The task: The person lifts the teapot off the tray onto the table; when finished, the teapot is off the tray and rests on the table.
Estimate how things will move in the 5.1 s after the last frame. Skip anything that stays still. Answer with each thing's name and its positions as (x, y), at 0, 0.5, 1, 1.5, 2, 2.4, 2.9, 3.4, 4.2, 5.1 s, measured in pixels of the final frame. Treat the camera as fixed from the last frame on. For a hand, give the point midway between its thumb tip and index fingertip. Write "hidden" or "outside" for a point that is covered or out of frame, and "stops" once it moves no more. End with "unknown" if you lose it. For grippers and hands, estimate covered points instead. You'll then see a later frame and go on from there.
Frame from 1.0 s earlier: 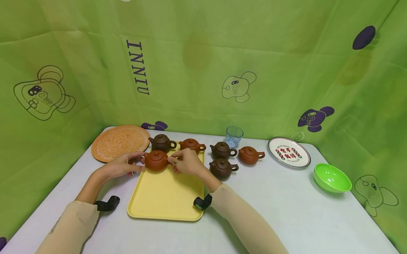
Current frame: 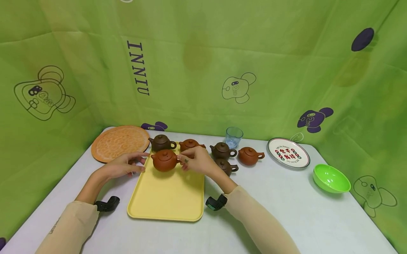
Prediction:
reddish-brown clay teapot: (165, 161) (177, 160) (196, 158) (213, 156) (231, 157) (244, 158) (254, 166) (253, 171) stops
right hand: (176, 159) (190, 158) (209, 156) (227, 156) (245, 156) (257, 159) (268, 165) (267, 172) stops

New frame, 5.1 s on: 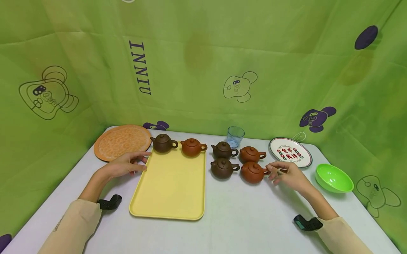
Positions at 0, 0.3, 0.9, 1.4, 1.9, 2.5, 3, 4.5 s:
right hand: (268, 170) (269, 162) (243, 154) (218, 148) (207, 144) (203, 145) stops

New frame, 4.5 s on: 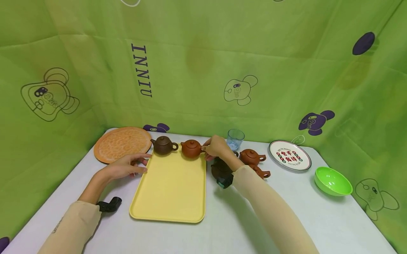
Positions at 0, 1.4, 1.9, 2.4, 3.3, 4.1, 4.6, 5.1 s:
reddish-brown clay teapot: (191, 149) (210, 156) (220, 166) (225, 180) (226, 192) stops
right hand: (201, 149) (223, 157) (235, 168) (239, 181) (240, 192) stops

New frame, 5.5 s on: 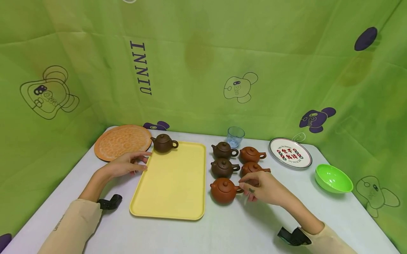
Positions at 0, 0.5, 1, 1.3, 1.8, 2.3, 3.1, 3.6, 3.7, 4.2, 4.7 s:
right hand: (239, 187) (237, 175) (219, 163) (202, 155) (185, 147) (178, 145) (173, 143) stops

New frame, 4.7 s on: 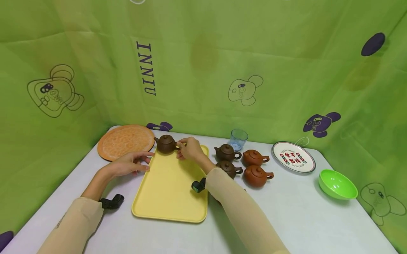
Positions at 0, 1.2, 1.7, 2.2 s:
dark brown clay teapot: (166, 144) (182, 139) (199, 142) (216, 153)
right hand: (175, 144) (194, 137) (213, 142) (230, 155)

